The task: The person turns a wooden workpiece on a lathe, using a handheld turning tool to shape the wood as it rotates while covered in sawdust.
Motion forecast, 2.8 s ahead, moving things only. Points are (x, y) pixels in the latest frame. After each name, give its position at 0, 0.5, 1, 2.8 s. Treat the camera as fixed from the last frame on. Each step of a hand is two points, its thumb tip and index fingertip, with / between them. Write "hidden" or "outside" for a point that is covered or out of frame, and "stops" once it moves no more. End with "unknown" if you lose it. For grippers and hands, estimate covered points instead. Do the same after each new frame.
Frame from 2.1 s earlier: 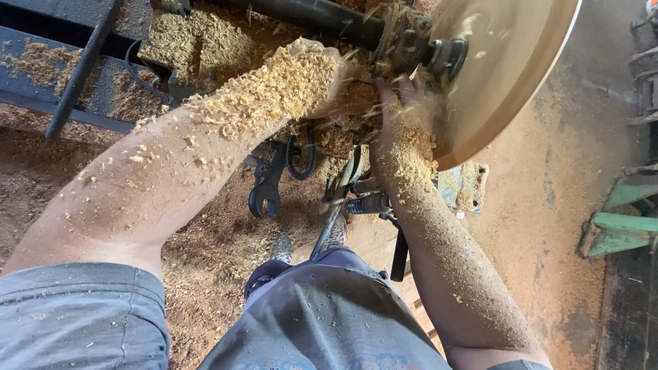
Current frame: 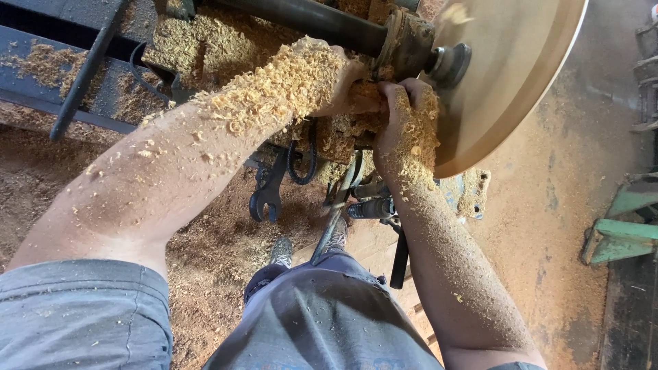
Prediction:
small brown wooden workpiece: (365, 98) (362, 99) (362, 101) (363, 112)
left hand: (355, 64)/(350, 49) (360, 85)/(363, 71) (377, 102)/(363, 98) (380, 126)/(336, 102)
right hand: (393, 106)/(385, 79) (391, 114)/(385, 82) (384, 98)/(381, 89) (395, 151)/(395, 145)

